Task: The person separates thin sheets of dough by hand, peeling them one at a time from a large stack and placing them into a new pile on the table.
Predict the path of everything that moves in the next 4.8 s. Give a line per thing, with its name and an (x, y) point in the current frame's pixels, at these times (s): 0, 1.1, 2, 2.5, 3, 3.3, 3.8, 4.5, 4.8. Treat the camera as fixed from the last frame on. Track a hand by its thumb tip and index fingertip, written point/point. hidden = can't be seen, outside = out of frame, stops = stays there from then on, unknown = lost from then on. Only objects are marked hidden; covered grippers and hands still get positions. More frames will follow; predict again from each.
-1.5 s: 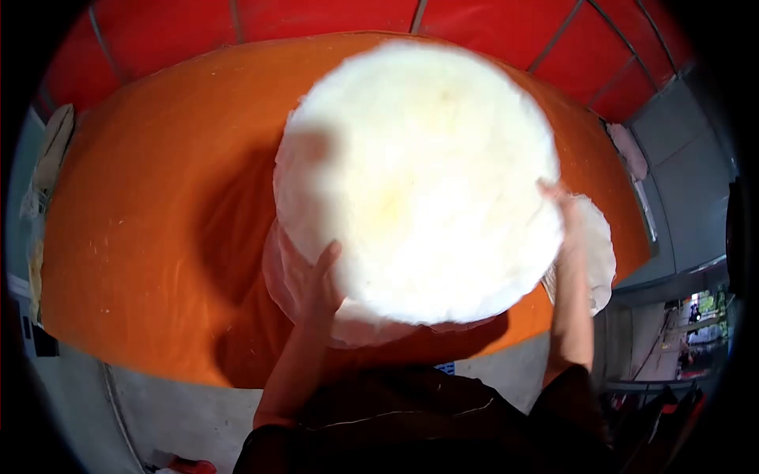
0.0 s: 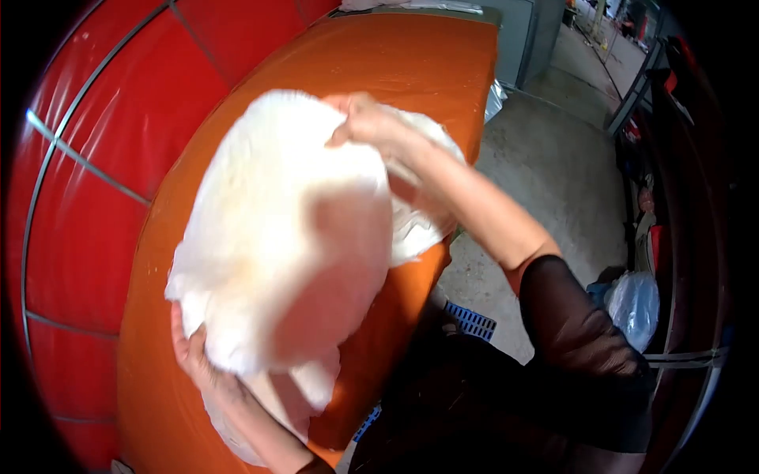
bundle of round white dough sheets: (285, 231) (379, 185) (326, 207) stops
bundle of round white dough sheets: (270, 409) (270, 409) (284, 346) (250, 360) (283, 332) (284, 334) (258, 357) (271, 365) (268, 368)
left hand: (203, 328)/(180, 299) (322, 240)/(321, 242) (284, 419)/(282, 413) (282, 410)/(271, 411) (271, 412)/(270, 412) (259, 414)/(264, 403) (262, 431)/(251, 440) outside/(252, 457) outside/(247, 457)
right hand: (326, 144)/(308, 125) (441, 139)/(434, 139) (301, 411)/(282, 398) (150, 345)/(148, 346) (275, 373)/(271, 377) (300, 398)/(285, 398) (217, 351)/(225, 344) (277, 440)/(260, 434) (270, 448)/(255, 439)

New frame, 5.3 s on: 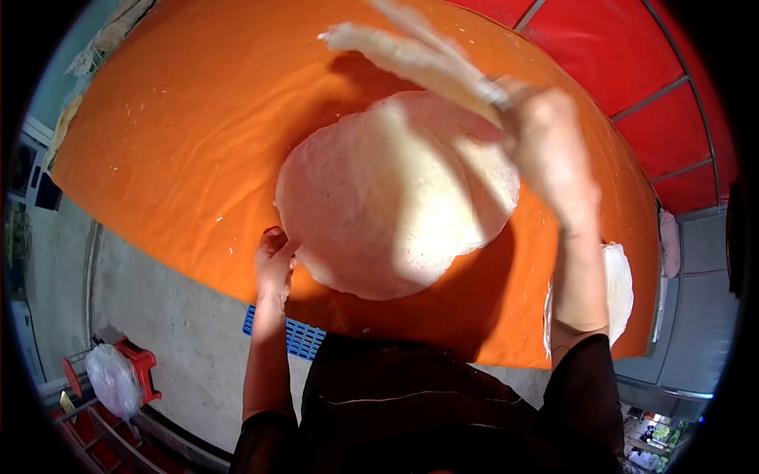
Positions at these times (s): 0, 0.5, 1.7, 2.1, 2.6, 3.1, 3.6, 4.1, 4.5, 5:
bundle of round white dough sheets: (397, 172) (379, 195) (461, 140) (449, 157) (447, 147) (451, 152) (457, 147) (467, 209) (450, 216) (479, 234)
left hand: (294, 238)/(286, 226) (281, 228)/(303, 220) (376, 204)/(370, 191) (381, 210)/(386, 193) (389, 213)/(386, 191) (370, 183)/(378, 186) (367, 166)/(407, 167) (402, 215)/(400, 198) (383, 218)/(379, 196) (423, 239)/(420, 219)
right hand: (501, 106)/(496, 100) (364, 277)/(360, 252) (468, 164)/(464, 157) (440, 225)/(434, 203) (494, 142)/(499, 139) (459, 190)/(443, 182) (440, 188)/(438, 172) (543, 223)/(534, 219) (503, 241)/(516, 236) (544, 261)/(539, 253)

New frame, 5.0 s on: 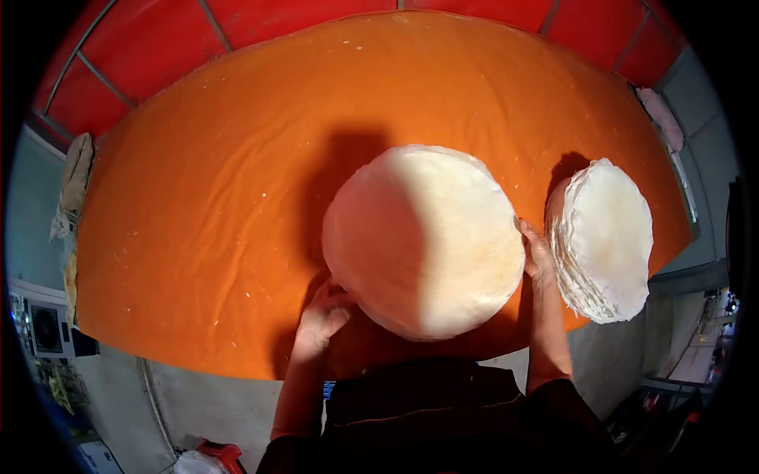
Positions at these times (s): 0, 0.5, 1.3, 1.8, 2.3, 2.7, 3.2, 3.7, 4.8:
bundle of round white dough sheets: (423, 242) (420, 238) (449, 239) (452, 246) (443, 259) (435, 251) (434, 251) (430, 256) (440, 250)
left hand: (352, 283)/(349, 262) (330, 254)/(322, 230) (356, 250)/(357, 222) (365, 280)/(368, 258) (349, 279)/(353, 254) (368, 308)/(364, 273) (381, 301)/(355, 262) (372, 299)/(370, 277) (358, 279)/(351, 263)
right hand: (518, 227)/(514, 219) (502, 250)/(506, 232) (528, 256)/(528, 247) (532, 241)/(536, 228) (521, 241)/(533, 220) (502, 205)/(515, 170) (420, 310)/(412, 291) (414, 321)/(409, 298) (422, 320)/(420, 301)

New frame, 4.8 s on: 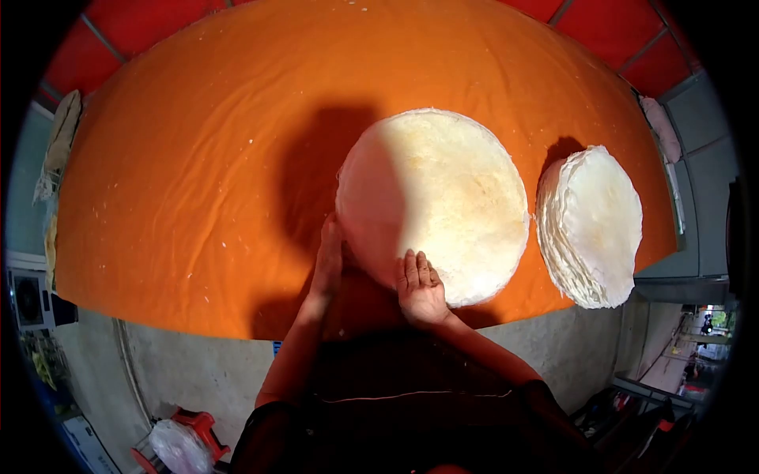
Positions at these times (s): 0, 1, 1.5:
bundle of round white dough sheets: (432, 206) (428, 201) (469, 206)
left hand: (344, 227)/(337, 213) (349, 247)/(346, 233) (376, 232)/(353, 192)
right hand: (407, 280)/(406, 259) (502, 200)/(494, 198) (526, 202)/(530, 179)

